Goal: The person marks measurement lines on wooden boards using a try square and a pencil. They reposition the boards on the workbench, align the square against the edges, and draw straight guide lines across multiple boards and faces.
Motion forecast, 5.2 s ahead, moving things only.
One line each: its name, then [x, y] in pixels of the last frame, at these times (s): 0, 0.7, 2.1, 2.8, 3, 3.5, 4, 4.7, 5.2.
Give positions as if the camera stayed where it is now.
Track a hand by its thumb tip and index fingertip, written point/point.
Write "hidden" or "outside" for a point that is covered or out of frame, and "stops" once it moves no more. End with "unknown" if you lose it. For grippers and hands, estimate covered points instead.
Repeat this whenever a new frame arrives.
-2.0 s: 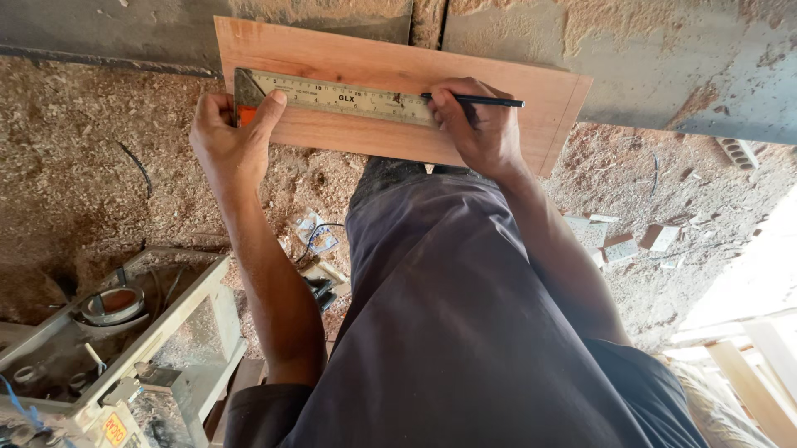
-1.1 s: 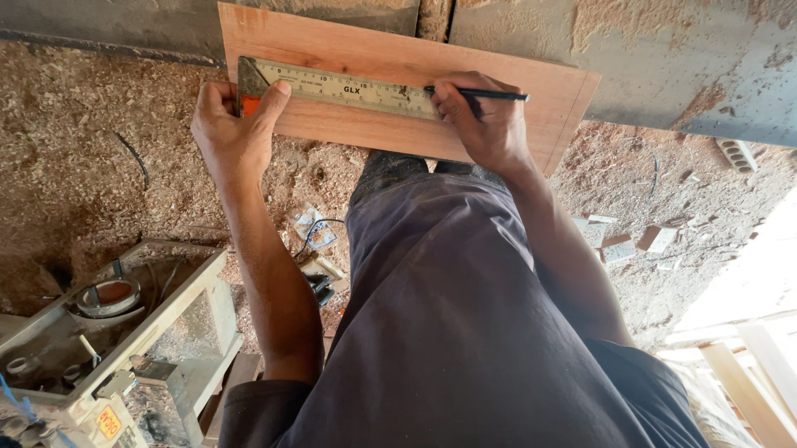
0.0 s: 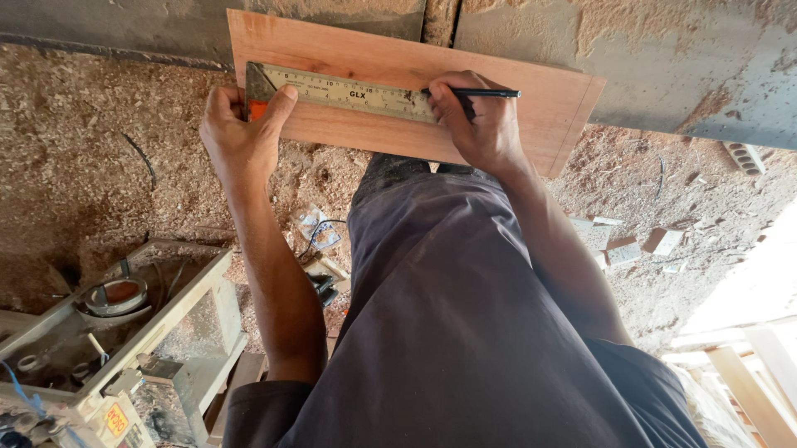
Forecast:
metal try square with orange handle: [337, 92] [334, 91] [303, 87] [298, 86] [298, 86] [297, 83] [296, 83] [289, 86] [286, 85]
black pencil: [473, 92] [598, 144] [433, 165] [454, 134] [461, 97] [460, 86] [462, 82] [435, 147] [437, 149]
flat reddish wooden board: [410, 95] [410, 99] [423, 105] stops
left hand: [292, 93]/[258, 109] [279, 90]/[246, 103] [241, 94]/[223, 111] [239, 92]/[217, 110] [239, 91]/[217, 106] [240, 90]/[222, 106] [236, 88]/[220, 102] [232, 92]/[214, 109] [227, 92]/[206, 111]
right hand: [439, 91]/[436, 87] [587, 126]/[568, 116] [425, 147]/[424, 129] [436, 120]/[432, 104] [426, 85]/[425, 80] [425, 85]/[426, 82] [427, 82]/[424, 83] [415, 124]/[423, 109] [414, 121]/[421, 112]

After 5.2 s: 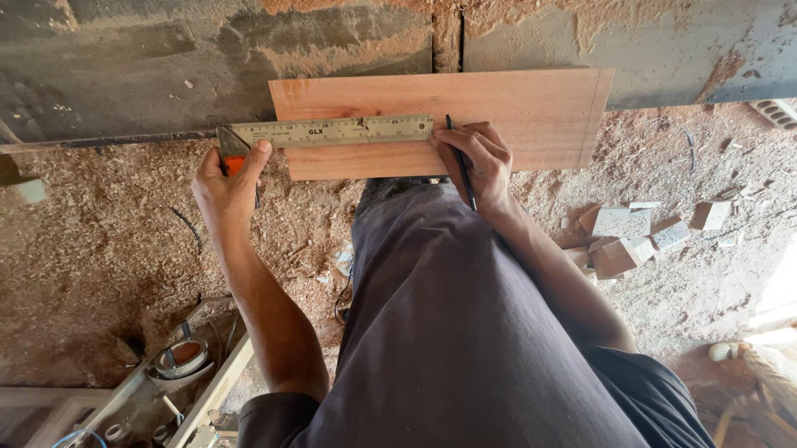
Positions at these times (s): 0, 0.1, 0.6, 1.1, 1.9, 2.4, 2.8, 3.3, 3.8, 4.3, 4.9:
metal try square with orange handle: [314, 132] [314, 132] [314, 130] [316, 129] [318, 129] [298, 131] [299, 129] [306, 130] [311, 128] stops
black pencil: [462, 163] [463, 163] [462, 161] [465, 107] [480, 102] [451, 165] [450, 164] [457, 135] [413, 102] stops
left hand: [265, 147]/[248, 167] [264, 147]/[246, 167] [264, 145]/[244, 165] [264, 142]/[244, 164] [267, 142]/[247, 161] [247, 144]/[228, 163] [247, 144]/[228, 165] [252, 143]/[231, 166] [258, 141]/[241, 160] stops
right hand: [435, 141]/[442, 132] [435, 141]/[442, 132] [436, 139]/[441, 127] [429, 107]/[429, 103] [446, 98]/[440, 98] [429, 148]/[426, 131] [430, 147]/[425, 129] [426, 122]/[426, 102] [378, 108]/[378, 104] stops

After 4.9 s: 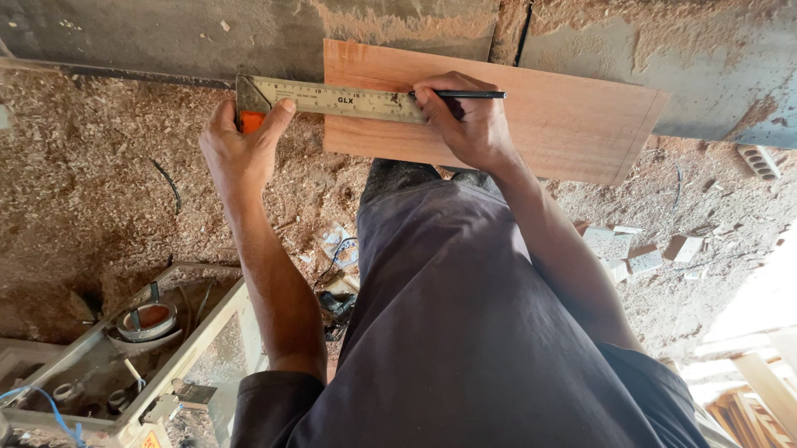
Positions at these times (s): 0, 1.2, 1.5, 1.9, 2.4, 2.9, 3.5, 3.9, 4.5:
metal try square with orange handle: [344, 101] [342, 99] [311, 91] [380, 112] [384, 108] [393, 106] stops
black pencil: [458, 95] [509, 59] [522, 101] [542, 132] [541, 128] [479, 129] [432, 77] [446, 77] [486, 100]
left hand: [286, 102]/[260, 126] [282, 102]/[253, 115] [254, 59]/[226, 46] [366, 46]/outside [388, 29]/outside [398, 26]/outside [399, 19]/outside [397, 19]/outside [402, 30]/outside
right hand: [423, 97]/[422, 88] [485, 53]/[471, 50] [491, 88]/[483, 84] [514, 119]/[505, 113] [522, 106]/[517, 99] [475, 116]/[466, 105] [425, 69]/[430, 53] [428, 80]/[426, 85] [487, 94]/[480, 75]

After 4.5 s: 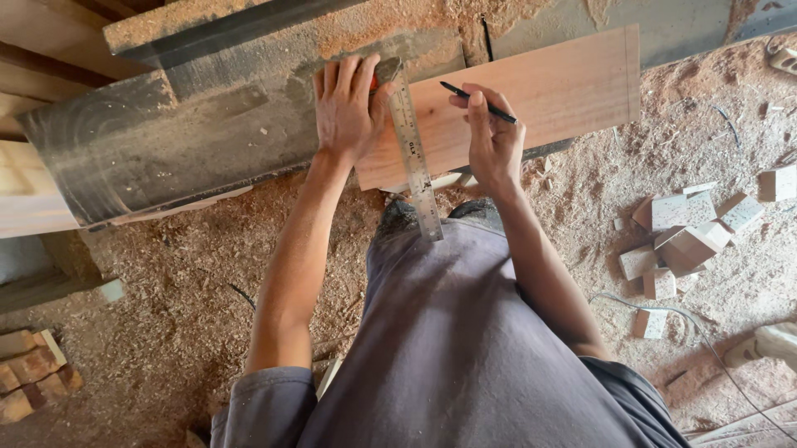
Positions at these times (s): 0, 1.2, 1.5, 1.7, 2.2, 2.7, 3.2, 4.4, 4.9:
metal try square with orange handle: [410, 146] [408, 146] [413, 145] [444, 138] [443, 142] [443, 141] [446, 141] stops
black pencil: [478, 102] [441, 74] [507, 75] [532, 88] [547, 104] [528, 107] [512, 107] [518, 140] [495, 170]
left hand: [391, 82]/[374, 57] [387, 83]/[373, 58] [393, 81]/[380, 56] [426, 78]/[411, 51] [428, 77]/[409, 55] [428, 76]/[409, 57] [432, 77]/[411, 53] stops
right hand: [476, 95]/[466, 87] [424, 53]/[417, 57] [504, 69]/[498, 60] [531, 80]/[523, 69] [545, 98]/[538, 86] [525, 100]/[518, 90] [508, 101]/[501, 93] [514, 134]/[505, 130] [490, 164]/[487, 159]

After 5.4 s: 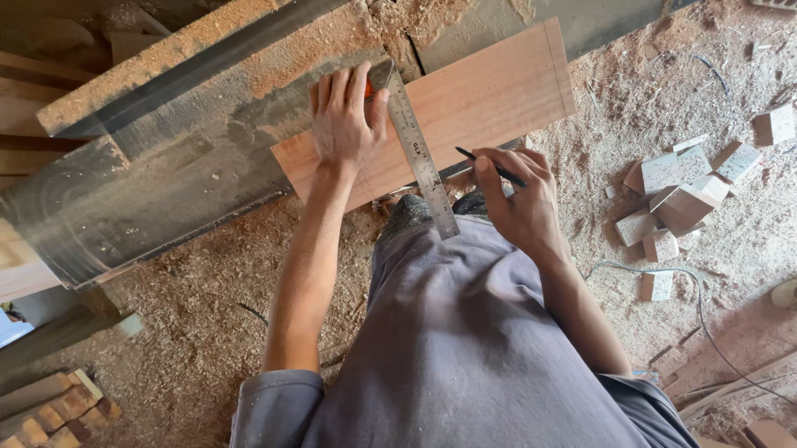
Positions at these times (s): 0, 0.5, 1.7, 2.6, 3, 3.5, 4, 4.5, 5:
metal try square with orange handle: [413, 144] [415, 145] [417, 142] [416, 146] [454, 133] stops
black pencil: [491, 167] [475, 146] [499, 159] [497, 206] [531, 145] [526, 137] [484, 75] [548, 184] [535, 132]
left hand: [382, 91]/[365, 65] [385, 89]/[367, 62] [389, 88]/[370, 60] [387, 90]/[369, 65] [425, 75]/[407, 46] [431, 77]/[413, 45] stops
right hand: [482, 162]/[479, 154] [463, 145]/[460, 134] [486, 150]/[482, 141] [486, 197]/[484, 194] [522, 135]/[517, 130] [516, 128]/[512, 120] [477, 72]/[472, 64] [538, 174]/[528, 171] [526, 120]/[519, 117]

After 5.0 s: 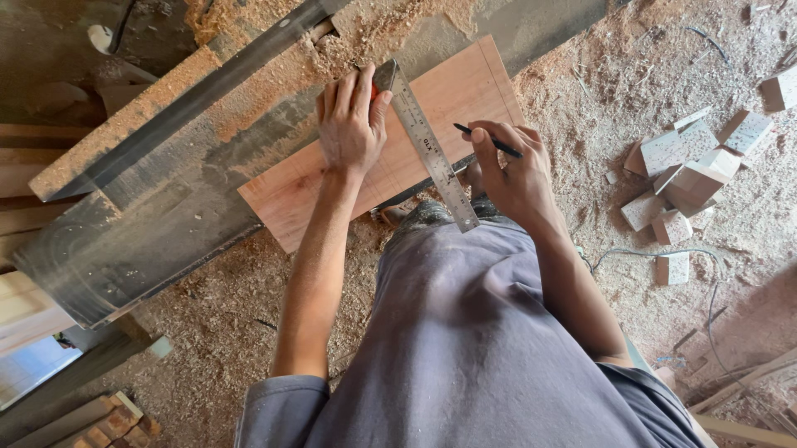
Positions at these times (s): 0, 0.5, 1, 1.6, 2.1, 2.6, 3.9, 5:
metal try square with orange handle: [426, 142] [425, 142] [426, 143] [432, 139] [434, 140] [432, 140] [437, 136] [470, 112]
black pencil: [487, 141] [442, 86] [498, 189] [503, 147] [454, 94] [507, 192] [478, 149] [554, 146]
left hand: [388, 92]/[369, 63] [388, 90]/[369, 63] [388, 93]/[370, 66] [395, 88]/[376, 58] [395, 86]/[376, 57] [395, 86]/[377, 57] [401, 83]/[382, 55] [432, 59]/[415, 30]
right hand: [473, 132]/[472, 126] [431, 83]/[430, 80] [485, 181]/[480, 179] [490, 139]/[485, 130] [444, 90]/[441, 82] [494, 185]/[490, 182] [466, 143]/[465, 144] [541, 135]/[535, 129]

